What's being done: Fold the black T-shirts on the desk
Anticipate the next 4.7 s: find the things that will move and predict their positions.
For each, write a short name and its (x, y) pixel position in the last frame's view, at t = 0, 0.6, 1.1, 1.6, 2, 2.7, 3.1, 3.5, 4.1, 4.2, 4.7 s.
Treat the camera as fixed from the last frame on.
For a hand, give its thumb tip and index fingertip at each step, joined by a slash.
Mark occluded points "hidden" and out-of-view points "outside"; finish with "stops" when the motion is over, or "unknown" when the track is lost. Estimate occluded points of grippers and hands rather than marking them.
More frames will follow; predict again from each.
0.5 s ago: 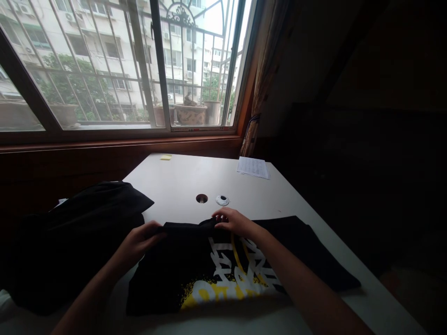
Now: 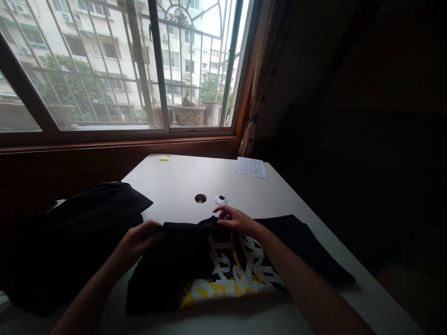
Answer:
black sleeveless T-shirt with yellow and white print: (229, 260) (229, 261) (228, 260) (230, 257) (229, 255) (234, 253) (235, 253) (235, 254) (235, 255) (235, 255) (237, 266)
left hand: (163, 235)/(164, 231) (163, 236)/(164, 227) (164, 230)/(161, 231) (168, 225)/(163, 224) (165, 226)/(166, 222) (175, 241)/(181, 228) (180, 285)/(187, 270) (143, 288)/(143, 265) (142, 285)/(136, 258) (140, 283)/(135, 256) (133, 283)/(134, 257)
right hand: (218, 224)/(213, 215) (223, 217)/(214, 218) (219, 218)/(215, 219) (209, 216)/(208, 214) (232, 223)/(232, 214) (302, 225)/(300, 220) (304, 232)/(304, 227) (314, 228)/(312, 227) (323, 252)/(317, 231) (330, 256)/(325, 237) (350, 274)/(339, 257)

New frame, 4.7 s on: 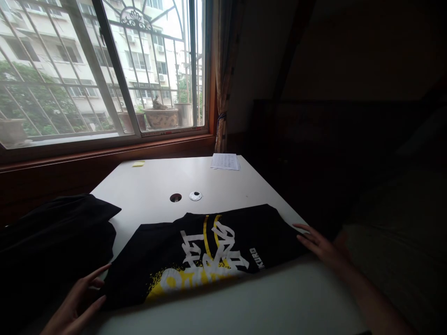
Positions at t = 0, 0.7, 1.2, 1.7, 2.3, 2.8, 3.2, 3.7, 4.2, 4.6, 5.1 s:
left hand: (104, 290)/(105, 266) (152, 239)/(155, 232) (166, 233)/(168, 226) (164, 234)/(166, 234) (162, 235)/(165, 235) (164, 225)/(167, 221) (183, 221)/(189, 213) (207, 229)/(212, 215) (208, 231)/(212, 215) (206, 252)/(211, 237) (182, 288)/(191, 290)
right hand: (298, 236)/(292, 225) (282, 217)/(280, 212) (258, 208)/(257, 207) (263, 206)/(262, 208) (287, 223)/(288, 220) (267, 204)/(270, 198) (276, 209)/(281, 198) (279, 218)/(279, 203) (295, 228)/(293, 214) (295, 237)/(291, 223) (297, 240)/(292, 231)

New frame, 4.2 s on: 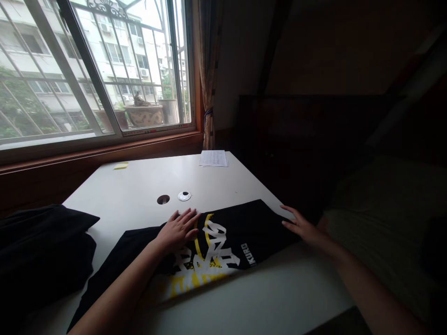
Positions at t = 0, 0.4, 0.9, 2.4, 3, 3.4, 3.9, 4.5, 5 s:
black sleeveless T-shirt with yellow and white print: (198, 248) (198, 250) (197, 251) (201, 256) (198, 256) (195, 257) (194, 257) (195, 253) (196, 251)
left hand: (198, 231)/(202, 215) (197, 254)/(201, 238) (172, 296)/(182, 296) (168, 252)/(175, 231) (136, 238)/(139, 225) (130, 243)/(128, 242) (124, 244)/(128, 242) (123, 231)/(124, 231) (125, 232)/(129, 228)
right hand: (282, 220)/(280, 207) (282, 229)/(279, 215) (284, 232)/(280, 222) (257, 228)/(256, 213) (190, 219)/(190, 215) (175, 230)/(173, 225) (178, 227)/(174, 227) (175, 219)/(174, 215) (197, 222)/(194, 209)

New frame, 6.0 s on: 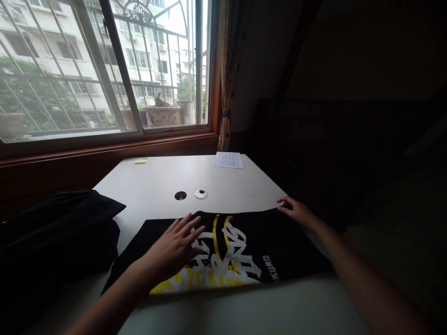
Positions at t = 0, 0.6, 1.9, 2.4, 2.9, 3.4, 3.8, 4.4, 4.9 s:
black sleeveless T-shirt with yellow and white print: (215, 249) (217, 248) (217, 248) (217, 249) (217, 249) (216, 252) (215, 253) (217, 253) (220, 264)
left hand: (199, 248)/(206, 227) (243, 258)/(246, 235) (157, 250)/(167, 235) (119, 298)/(129, 269) (144, 298)/(150, 301) (143, 302)/(158, 295) (108, 304)/(136, 281) (101, 304)/(122, 287) (87, 304)/(105, 292)
right hand: (279, 208)/(278, 203) (265, 211)/(259, 203) (280, 217)/(279, 206) (280, 218)/(276, 211) (279, 219)/(274, 211) (278, 223)/(272, 218) (286, 259)/(275, 254) (337, 276)/(318, 265) (348, 258)/(338, 250)

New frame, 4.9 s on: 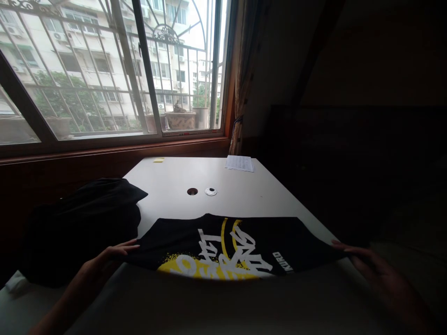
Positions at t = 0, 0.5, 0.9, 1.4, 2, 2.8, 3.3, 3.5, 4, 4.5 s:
black sleeveless T-shirt with yellow and white print: (225, 247) (232, 242) (228, 235) stops
left hand: (121, 259)/(132, 254) (125, 212)/(123, 206) (166, 210)/(169, 202) (196, 266)/(205, 239) (164, 251)/(180, 241) (155, 234)/(161, 234) (147, 241)/(152, 245) (166, 251)/(168, 247) (159, 248)/(169, 249) (152, 249)/(160, 248)
right hand: (351, 258)/(341, 250) (345, 202)/(347, 198) (284, 205)/(282, 196) (223, 279)/(211, 248) (211, 263)/(210, 259) (220, 242)/(213, 241) (219, 264)/(211, 262) (206, 273)/(205, 258) (213, 254)/(208, 257) (214, 268)/(206, 260)

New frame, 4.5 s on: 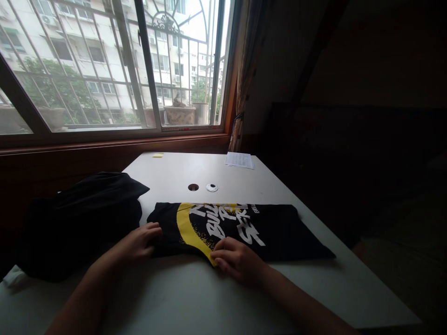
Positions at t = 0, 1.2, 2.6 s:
right hand: (218, 262)/(210, 254) (248, 212)/(249, 202) (300, 228)/(297, 215)

